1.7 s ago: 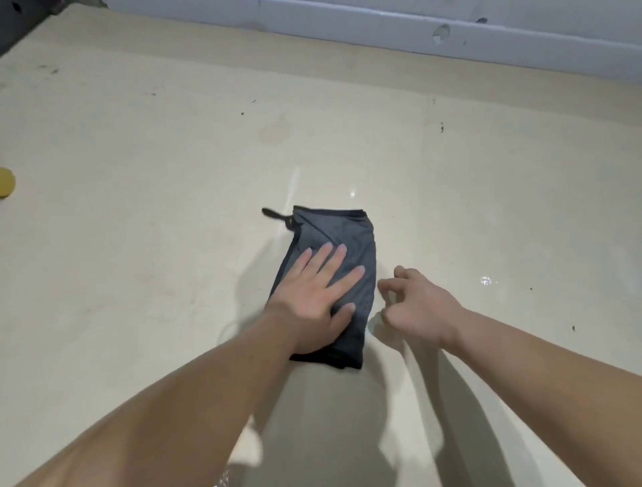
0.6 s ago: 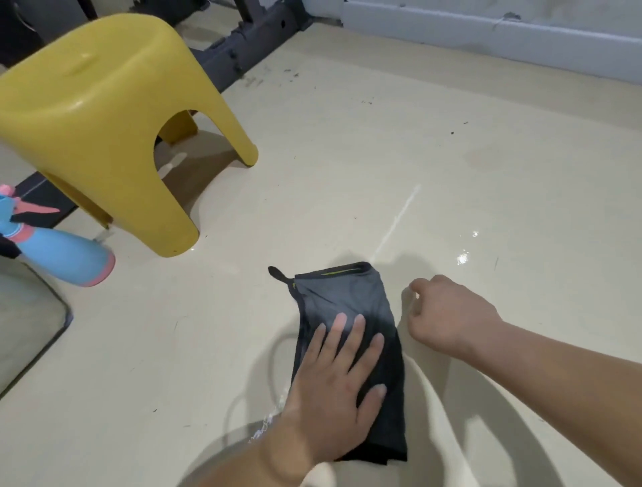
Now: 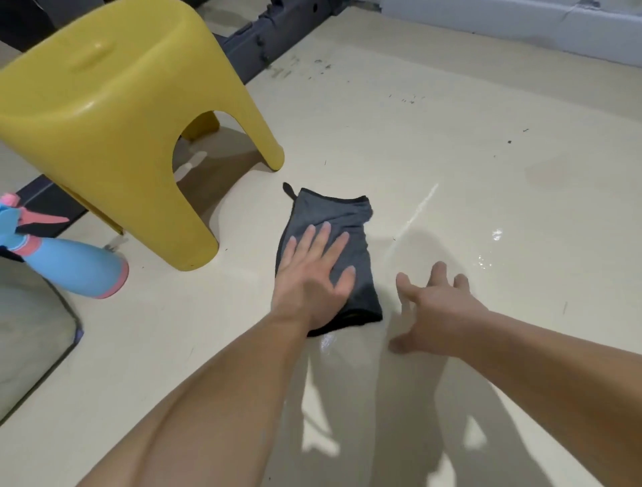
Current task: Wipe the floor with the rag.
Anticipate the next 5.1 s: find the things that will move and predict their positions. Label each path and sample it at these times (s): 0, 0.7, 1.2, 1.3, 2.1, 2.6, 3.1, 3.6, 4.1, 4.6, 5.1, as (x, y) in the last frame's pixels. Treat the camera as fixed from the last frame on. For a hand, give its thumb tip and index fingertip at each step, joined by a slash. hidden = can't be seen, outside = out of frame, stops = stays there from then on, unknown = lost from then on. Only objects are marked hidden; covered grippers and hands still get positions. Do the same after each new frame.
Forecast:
dark gray folded rag with green lining: (329, 261) (291, 315) (487, 482) outside outside outside outside hidden hidden hidden hidden
left hand: (346, 267)/(340, 232) (312, 332)/(306, 292) outside/(509, 458) outside outside outside unknown
right hand: (388, 341)/(398, 275) (384, 324)/(399, 271) (573, 450)/(561, 439) outside/(627, 486) outside outside outside unknown

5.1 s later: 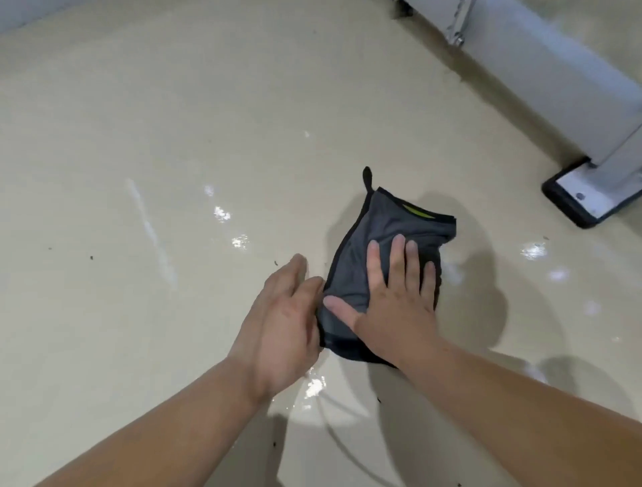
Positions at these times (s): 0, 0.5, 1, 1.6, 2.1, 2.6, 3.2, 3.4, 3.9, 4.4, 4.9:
dark gray folded rag with green lining: (383, 276) (313, 233) (202, 403) (193, 390) outside (312, 442) outside outside (579, 437) outside outside
left hand: (304, 323)/(315, 299) (189, 347)/(192, 300) (107, 433)/(120, 418) (224, 453)/(241, 428) outside outside outside outside outside outside outside
right hand: (330, 296)/(379, 238) (261, 255)/(303, 203) (160, 462)/(191, 368) outside/(267, 486) outside/(230, 446) (282, 466)/(304, 389) outside outside (543, 436)/(589, 382) outside outside

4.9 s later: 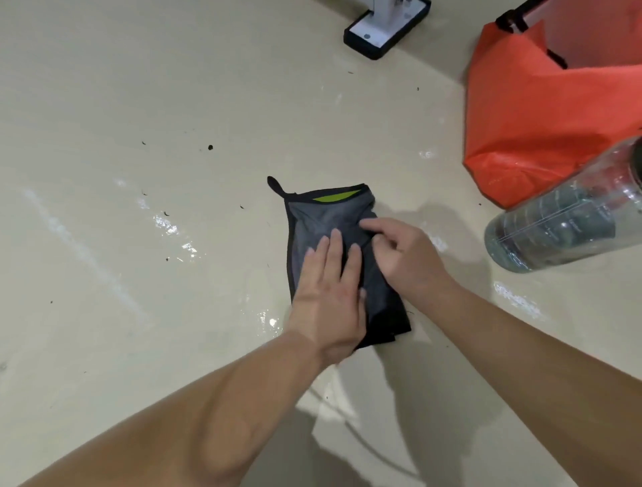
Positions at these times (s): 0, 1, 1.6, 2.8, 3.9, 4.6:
dark gray folded rag with green lining: (341, 266) (149, 321) (151, 297) outside outside (32, 386)
left hand: (358, 289)/(349, 245) (206, 326)/(161, 300) (170, 351)/(176, 294) outside outside (48, 391)/(40, 341)
right hand: (379, 242)/(363, 225) (243, 267)/(238, 264) (138, 338)/(138, 341) outside outside (12, 391)/(43, 369)

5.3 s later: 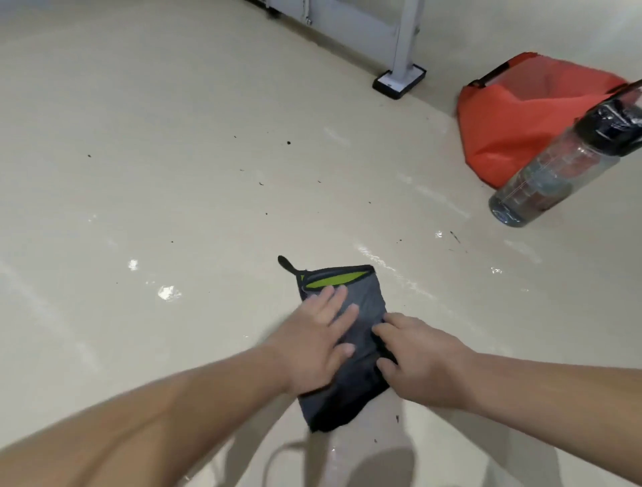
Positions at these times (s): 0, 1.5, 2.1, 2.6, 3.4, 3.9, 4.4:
dark gray folded rag with green lining: (344, 343) (612, 345) (626, 343) (604, 285) outside (524, 358) (409, 314)
left hand: (351, 341)/(352, 298) (554, 338)/(549, 311) (519, 340)/(497, 281) (517, 339)/(504, 268) (594, 416)/(614, 381) (469, 336)/(480, 310) (364, 328)/(371, 283)
right hand: (378, 355)/(383, 349) (592, 342)/(616, 331) (603, 328)/(626, 314) (572, 268)/(600, 264) outside (487, 355)/(516, 327) (399, 330)/(396, 289)

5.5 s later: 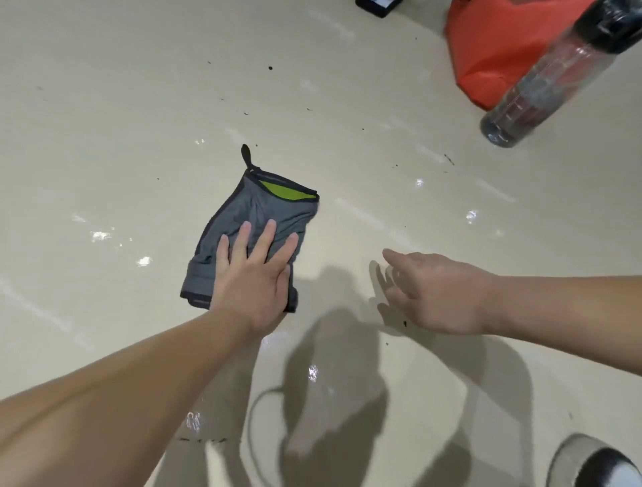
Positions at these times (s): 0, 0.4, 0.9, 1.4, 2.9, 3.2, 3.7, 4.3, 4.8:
dark gray folded rag with green lining: (253, 243) (256, 242) (336, 324) (492, 384) outside outside outside (439, 405) (404, 406)
left hand: (283, 265)/(291, 234) (294, 267)/(301, 236) (385, 376)/(382, 321) (560, 476)/(549, 405) (580, 458)/(607, 435) (618, 462)/outside (607, 447)/(625, 415) (413, 399)/(422, 350) (424, 443)/(406, 378)
right hand: (389, 291)/(396, 281) (406, 324)/(412, 306) (475, 384)/(471, 375) (586, 415)/(586, 375) outside outside outside (420, 434)/(428, 369) (478, 411)/(462, 413)

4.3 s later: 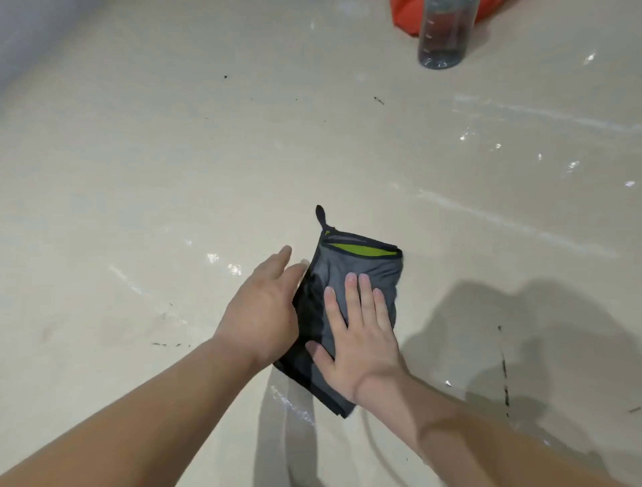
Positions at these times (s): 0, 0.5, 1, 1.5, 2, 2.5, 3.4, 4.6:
dark gray folded rag with green lining: (341, 317) (302, 317) (182, 296) (109, 387) (95, 395) outside (8, 416) (147, 432)
left hand: (282, 299)/(301, 263) (317, 346)/(307, 295) (190, 317)/(191, 274) (118, 416)/(115, 371) (118, 405)/(115, 358) (23, 380)/(2, 362) (25, 413)/(23, 372) (174, 440)/(163, 390)
right hand: (314, 338)/(335, 288) (345, 308)/(337, 314) (189, 334)/(206, 329) (122, 351)/(134, 351) (103, 339)/(113, 334) (39, 370)/(54, 357) (2, 391)/(11, 362) (157, 425)/(171, 444)

